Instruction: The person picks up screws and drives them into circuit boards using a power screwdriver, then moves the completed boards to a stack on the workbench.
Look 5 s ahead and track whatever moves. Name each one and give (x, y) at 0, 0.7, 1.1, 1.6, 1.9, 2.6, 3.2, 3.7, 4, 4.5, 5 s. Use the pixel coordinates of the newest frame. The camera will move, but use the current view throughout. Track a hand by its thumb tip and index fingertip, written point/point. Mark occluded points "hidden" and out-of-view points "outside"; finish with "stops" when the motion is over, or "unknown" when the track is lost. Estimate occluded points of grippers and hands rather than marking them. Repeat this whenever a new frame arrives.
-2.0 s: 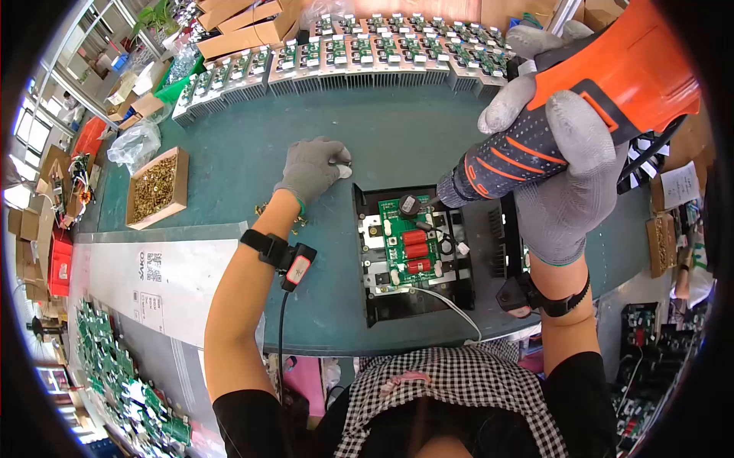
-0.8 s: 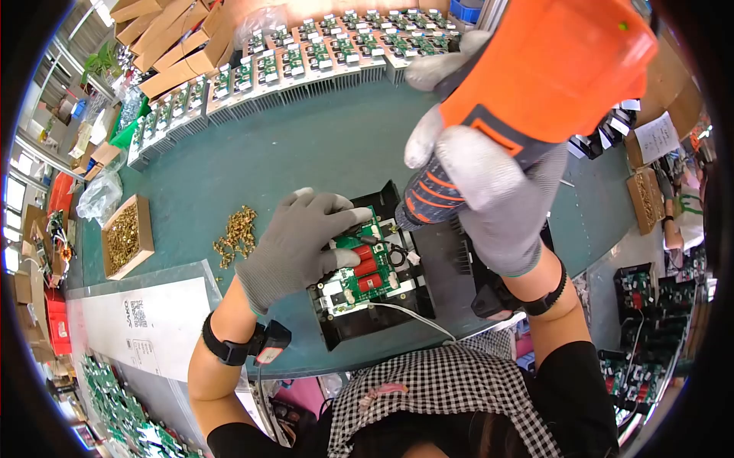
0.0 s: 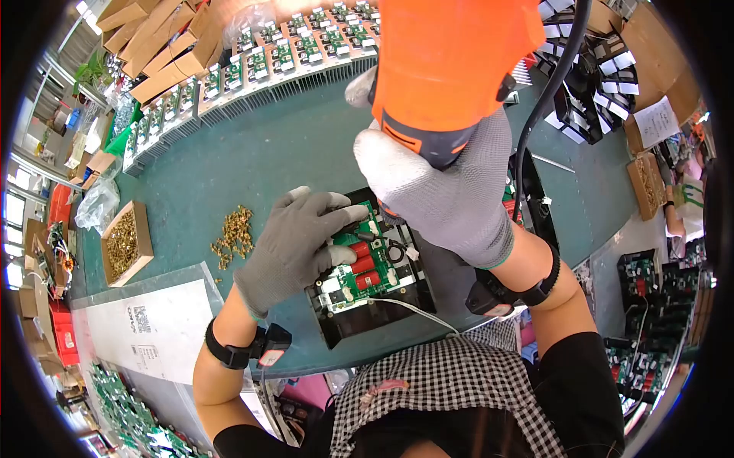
orange and black power screwdriver: (447, 80) (455, 93) (440, 95) (431, 100) (403, 76) (504, 90) (474, 84) (420, 84) (403, 95) (500, 77) (496, 82)
left hand: (355, 261)/(362, 211) (385, 260)/(369, 213) (387, 264)/(379, 222) (354, 237)/(345, 214) (332, 241)/(337, 222) (363, 229)/(363, 208) (356, 229)/(359, 207) (355, 224)/(349, 208) (348, 225)/(342, 210) (356, 226)/(365, 203) (361, 231)/(381, 214)
right hand: (363, 144)/(380, 70) (371, 160)/(368, 121) (353, 190)/(383, 85) (357, 188)/(394, 89) (364, 171)/(399, 53) (416, 137)/(430, 103) (389, 156)/(418, 86) (363, 164)/(416, 67) (350, 180)/(400, 74) (408, 139)/(436, 57) (406, 149)/(439, 62)

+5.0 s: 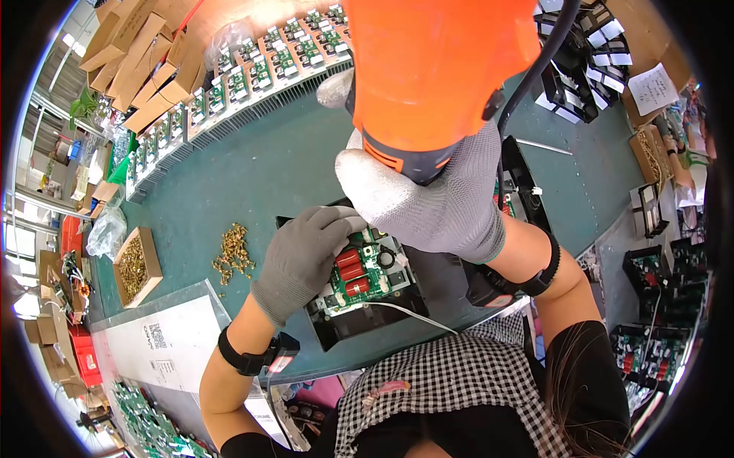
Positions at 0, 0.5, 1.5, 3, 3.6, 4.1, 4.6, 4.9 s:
orange and black power screwdriver: (434, 80) (455, 88) (469, 89) (457, 108) (493, 96) (482, 99) (457, 105) (426, 110)
left hand: (340, 242)/(358, 224) (343, 240)/(358, 223) (342, 248)/(363, 224) (342, 243)/(351, 221) (353, 242)/(364, 216) (355, 243)/(364, 219) (351, 243)/(359, 220) (340, 245)/(347, 225)
right hand: (347, 169)/(363, 74) (365, 163)/(364, 102) (376, 143)/(366, 86) (351, 188)/(334, 142) (388, 153)/(375, 112) (381, 159)/(378, 118) (361, 177)/(358, 135) (323, 213)/(358, 86)

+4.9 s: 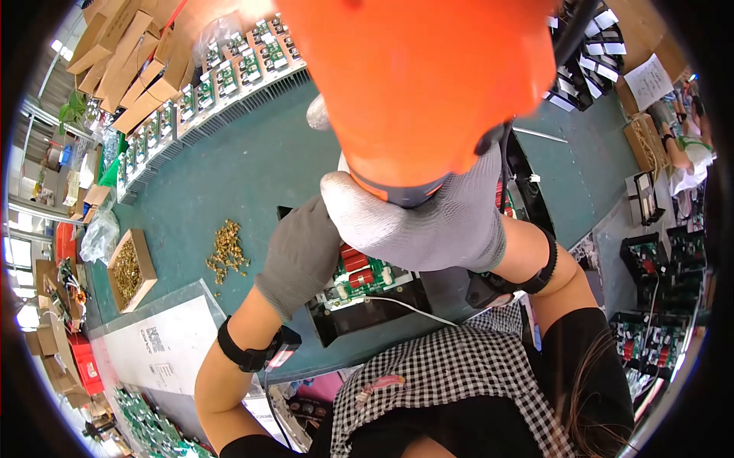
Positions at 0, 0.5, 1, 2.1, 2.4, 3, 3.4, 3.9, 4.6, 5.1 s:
orange and black power screwdriver: (419, 92) (322, 81) (280, 113) (562, 27) (533, 42) stops
thin metal rod tool: (539, 134) (539, 134) (539, 134) (539, 134) (539, 134) (534, 171) (361, 206) (386, 185) (410, 167) (403, 194)
left hand: (334, 236)/(341, 215) (333, 241)/(338, 220) (362, 237)/(359, 202) (380, 224)/(374, 213) (367, 185)/(372, 185) (332, 212)/(331, 194) (326, 233)/(338, 199) (334, 230)/(334, 215) stops
right hand: (316, 199)/(349, 65) (305, 162)/(331, 60) (318, 237)/(317, 86) outside (520, 109)/(517, 81) (660, 143)/(624, 190) (489, 185)/(449, 240) (305, 211)/(322, 229) (354, 158)/(361, 197) (343, 192)/(359, 230)

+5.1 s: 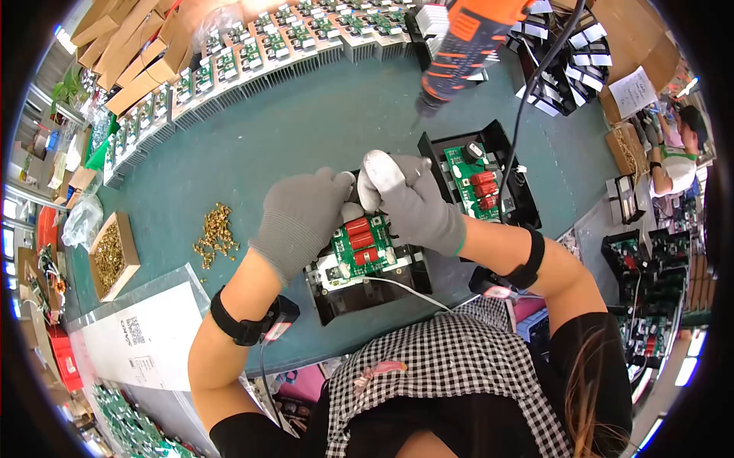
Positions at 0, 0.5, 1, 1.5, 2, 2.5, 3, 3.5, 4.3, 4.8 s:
orange and black power screwdriver: (470, 40) (470, 40) (419, 9) (549, 115) (542, 114) (537, 96) (498, 74) (463, 65) (586, 128) (633, 154)
thin metal rod tool: (420, 167) (372, 167) (330, 168) stops
left hand: (338, 207)/(336, 192) (357, 200)/(348, 178) (289, 177)/(291, 159) (366, 216)/(368, 175) (376, 214)/(373, 184) (377, 231)/(375, 176) (372, 262)/(352, 194) (370, 263)/(353, 193) (228, 224)/(229, 216) (459, 196)/(482, 151)
right hand: (363, 161)/(372, 204) (287, 93)/(300, 81) (416, 16)/outside (649, 104)/outside (603, 95)/outside (533, 67)/(504, 27) (443, 82)/(439, 51) (395, 87)/(396, 50) (644, 115)/(614, 39) unknown

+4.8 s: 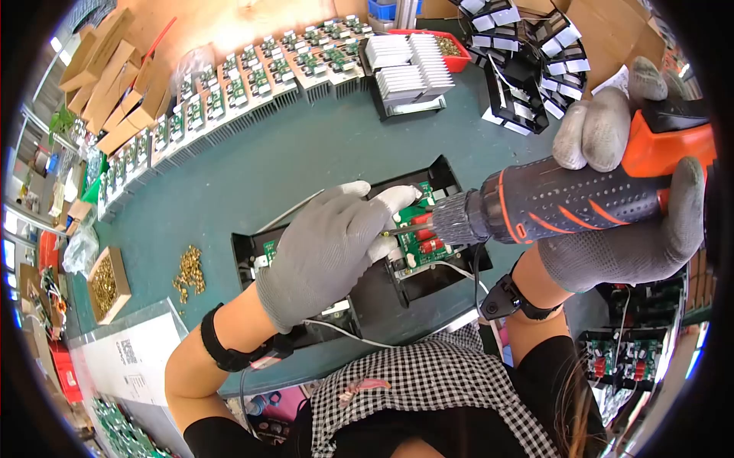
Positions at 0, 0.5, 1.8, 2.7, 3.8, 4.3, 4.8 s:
orange and black power screwdriver: (585, 183) (604, 167) (428, 111) (498, 236) (614, 213) (600, 146) (552, 119)
left hand: (385, 242)/(401, 197) (391, 237)/(407, 192) (388, 194)/(403, 178) (190, 274)/(192, 267) (394, 237)/(394, 216) (397, 211)/(404, 191) (397, 210)/(401, 198)
right hand: (689, 200)/(671, 75) (680, 172)/(654, 47) (367, 145)/(366, 124) (547, 223)/(527, 105) (682, 231)/(669, 103) (551, 148)/(571, 77) (497, 132)/(512, 80)

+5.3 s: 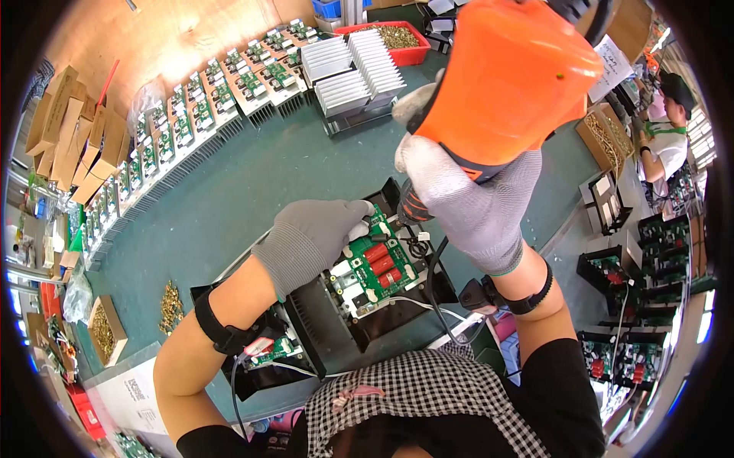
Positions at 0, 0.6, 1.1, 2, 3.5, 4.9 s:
orange and black power screwdriver: (499, 103) (495, 114) (598, 269) (557, 210) (501, 321) (460, 351)
left hand: (353, 229)/(361, 215) (342, 196)/(351, 184) (358, 277)/(376, 247) (375, 282)/(380, 254) (323, 290)/(330, 246) (329, 307)/(326, 255)
right hand: (413, 139)/(431, 80) (418, 152)/(442, 98) unknown

